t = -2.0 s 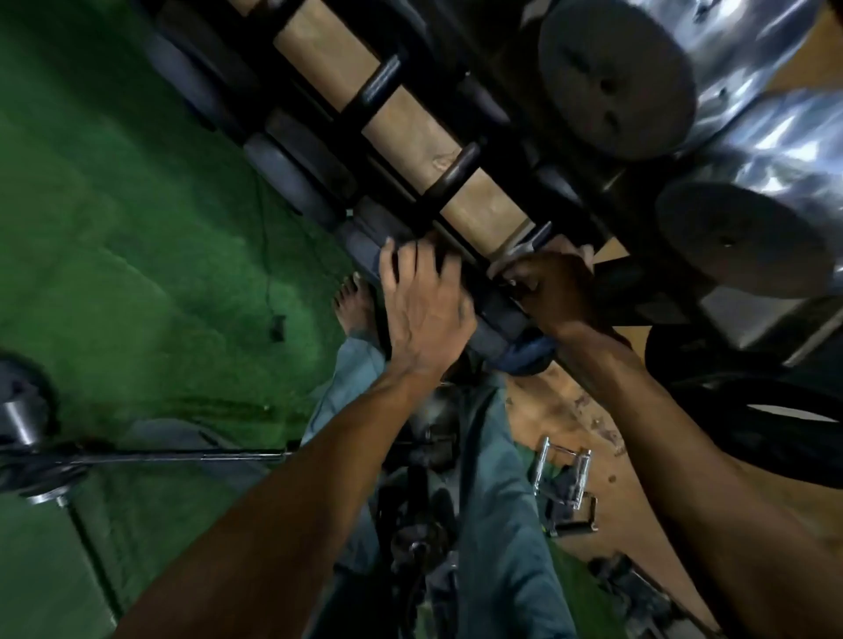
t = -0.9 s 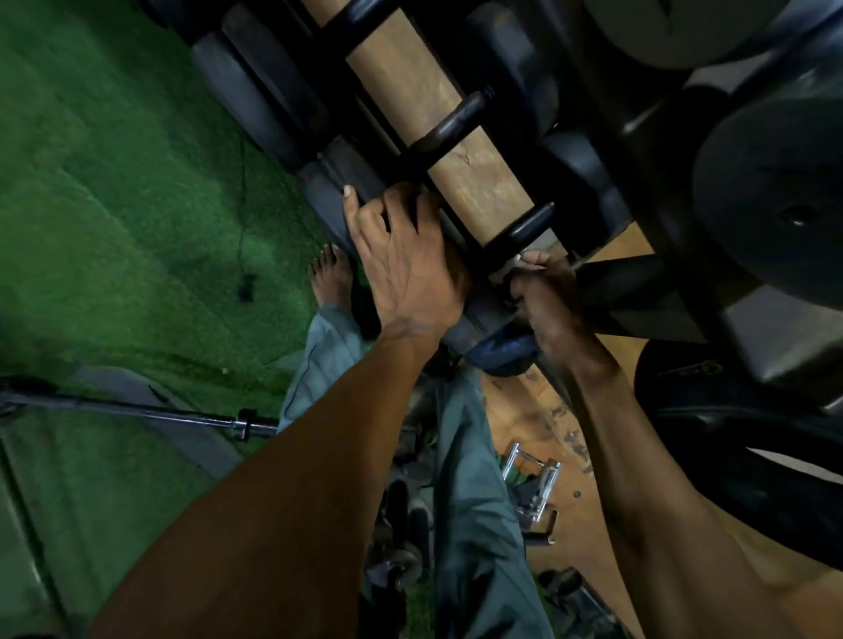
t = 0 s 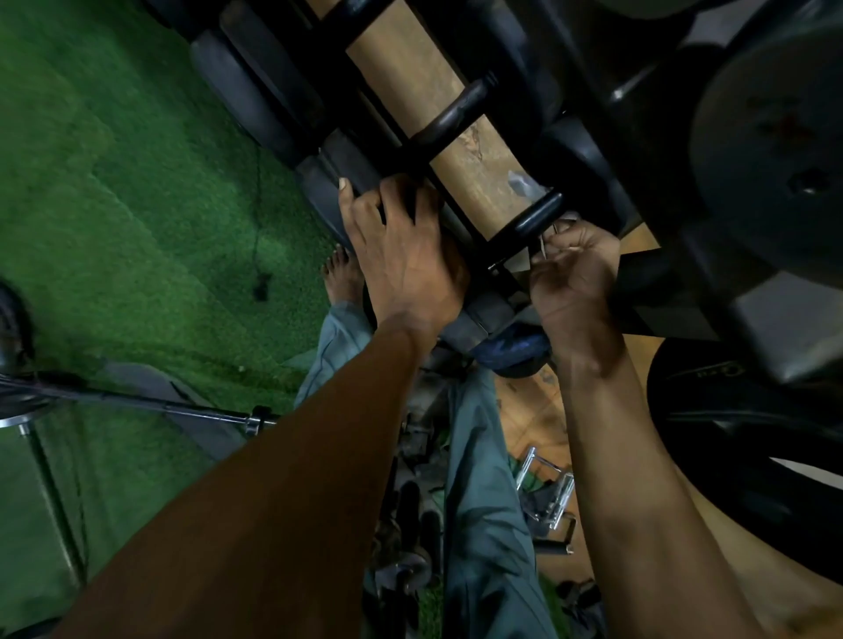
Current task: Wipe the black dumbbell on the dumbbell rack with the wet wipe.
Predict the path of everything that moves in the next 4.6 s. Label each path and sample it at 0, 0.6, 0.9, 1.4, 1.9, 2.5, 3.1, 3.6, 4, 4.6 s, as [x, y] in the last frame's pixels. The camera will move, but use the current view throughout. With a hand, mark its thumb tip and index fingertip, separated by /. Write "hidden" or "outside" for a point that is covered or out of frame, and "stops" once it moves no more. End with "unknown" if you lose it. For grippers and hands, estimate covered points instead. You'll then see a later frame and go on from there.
white wet wipe: [526, 188] [524, 251] [523, 235] [497, 238] [499, 236] [530, 200] [550, 207] [521, 188] [470, 221] [419, 180]
left hand: [445, 254]/[421, 207] [445, 253]/[421, 208] [445, 253]/[420, 204] [449, 246]/[422, 212] [449, 247]/[421, 211] [443, 252]/[423, 210] [444, 248]/[423, 208] [444, 249]/[423, 211] [447, 242]/[422, 212] [288, 154]/[270, 154]
right hand: [547, 241]/[564, 239] [518, 293]/[524, 249] [523, 298]/[529, 221] [512, 296]/[493, 243] [526, 291]/[503, 220] [548, 197]/[559, 201] [533, 253]/[561, 208] [522, 196]/[538, 187] [488, 241]/[495, 262] [437, 179]/[439, 168]

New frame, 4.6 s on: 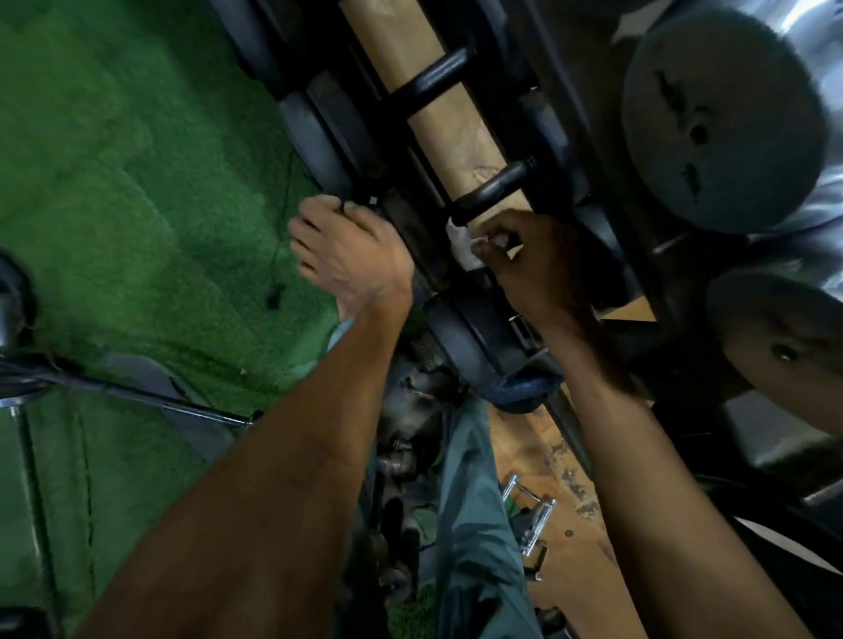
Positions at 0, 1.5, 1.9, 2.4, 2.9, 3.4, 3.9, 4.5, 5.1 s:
white wet wipe: [462, 245] [458, 237] [439, 200] [492, 172] [483, 173] [479, 182] [516, 194] [535, 174] [507, 161]
left hand: [353, 209]/[335, 206] [361, 214]/[349, 204] [361, 214]/[350, 206] [362, 212]/[351, 205] [362, 214]/[357, 210] stops
right hand: [478, 246]/[481, 237] [455, 243]/[453, 240] [454, 232]/[451, 211] [499, 184]/[512, 169] [498, 190]/[482, 170] [489, 230]/[483, 205] [501, 204]/[499, 204] [524, 175]/[513, 203] [515, 175]/[512, 160]

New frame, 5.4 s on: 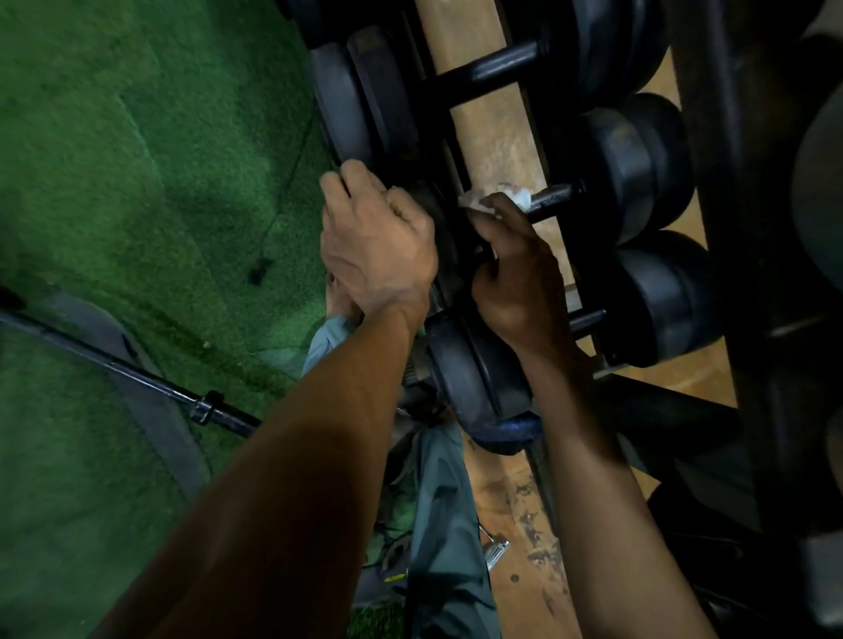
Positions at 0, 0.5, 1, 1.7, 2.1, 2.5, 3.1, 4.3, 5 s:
white wet wipe: [498, 199] [492, 201] [557, 177] [543, 180] [517, 241] [490, 187] [419, 68] [437, 109] [452, 96]
left hand: [384, 200]/[376, 194] [382, 201]/[377, 195] [385, 199]/[378, 195] [386, 200]/[379, 196] [387, 203]/[380, 198] [386, 206]/[377, 200] [290, 44]/[287, 82] [303, 46]/[299, 64] [308, 45]/[301, 67]
right hand: [494, 265]/[463, 212] [498, 271]/[479, 197] [525, 261]/[565, 187] [558, 203]/[557, 175] [521, 215]/[518, 240] [481, 181]/[480, 185] [441, 89]/[426, 71] [447, 148]/[431, 123] [437, 125]/[437, 106]

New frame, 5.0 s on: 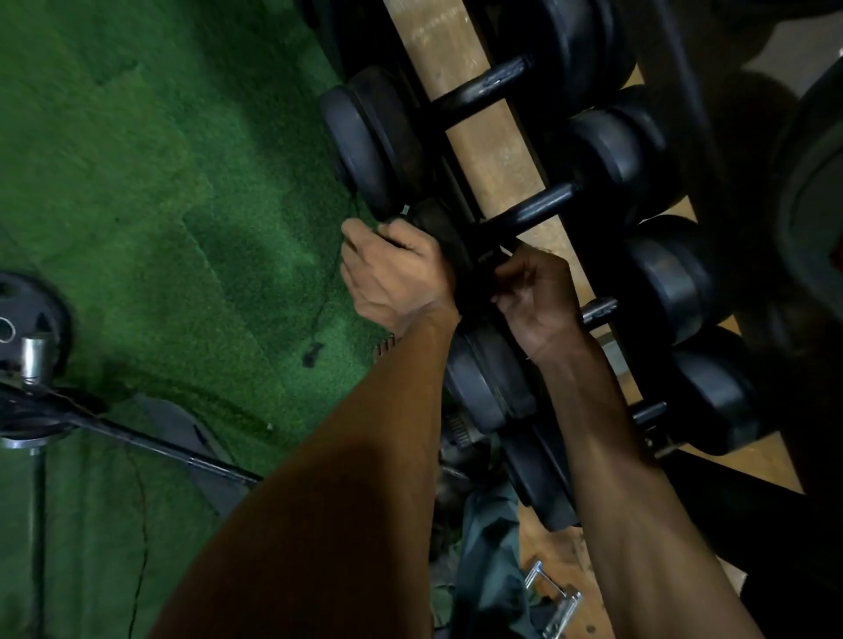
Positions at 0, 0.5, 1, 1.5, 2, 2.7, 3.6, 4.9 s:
white wet wipe: [506, 250] [503, 204] [537, 188] [567, 211] [560, 195] [483, 241] [510, 225] [539, 206]
right hand: [496, 276]/[492, 257] [525, 216]/[516, 201] [555, 205]/[563, 177] [563, 224]/[565, 215] [536, 257]/[578, 182] [494, 259]/[482, 217] [515, 231]/[515, 197] [530, 204]/[516, 210]

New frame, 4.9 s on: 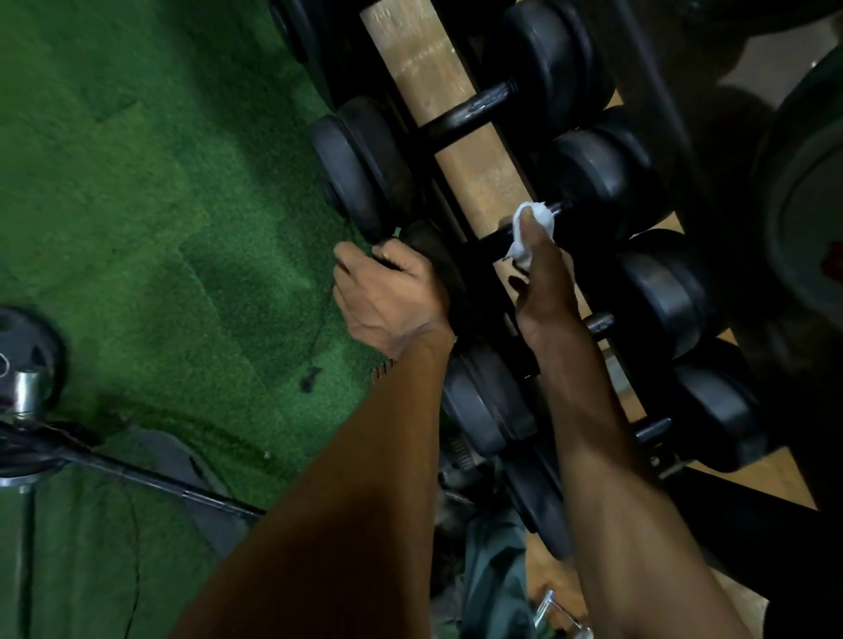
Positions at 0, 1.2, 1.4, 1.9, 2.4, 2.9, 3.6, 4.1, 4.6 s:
white wet wipe: [529, 224] [444, 171] [421, 130] [420, 102] [427, 128] [439, 159] [398, 118] [457, 83] [509, 106]
left hand: [377, 250]/[367, 260] [312, 215]/[323, 236] [280, 122]/[288, 161] [310, 112]/[285, 125] [314, 109]/[293, 122] [315, 109]/[299, 127] stops
right hand: [520, 222]/[506, 228] [439, 182]/[452, 178] [429, 140]/[425, 139] [415, 119]/[403, 116] [411, 132]/[400, 132] [441, 175]/[442, 154] [435, 158]/[410, 132] [479, 117]/[479, 102] [488, 141]/[507, 122]

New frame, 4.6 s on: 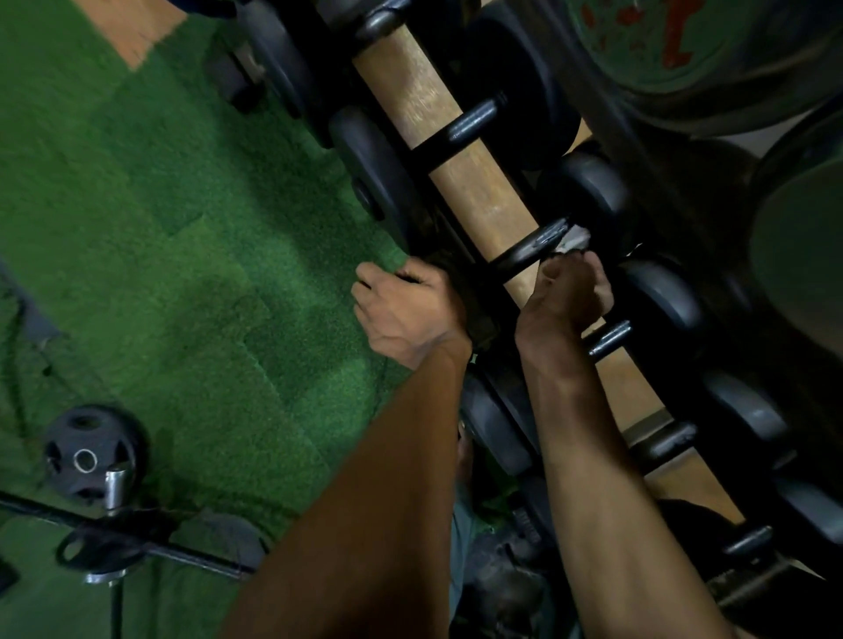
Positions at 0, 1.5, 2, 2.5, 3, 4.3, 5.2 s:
white wet wipe: [573, 240] [522, 265] [529, 242] [510, 248] hidden [520, 253] [513, 282]
right hand: [554, 270]/[571, 252] [524, 293]/[527, 260] [541, 227]/[536, 231] [520, 245]/[503, 239] [510, 279]/[484, 283] [519, 273]/[529, 255] [517, 266]/[498, 285]

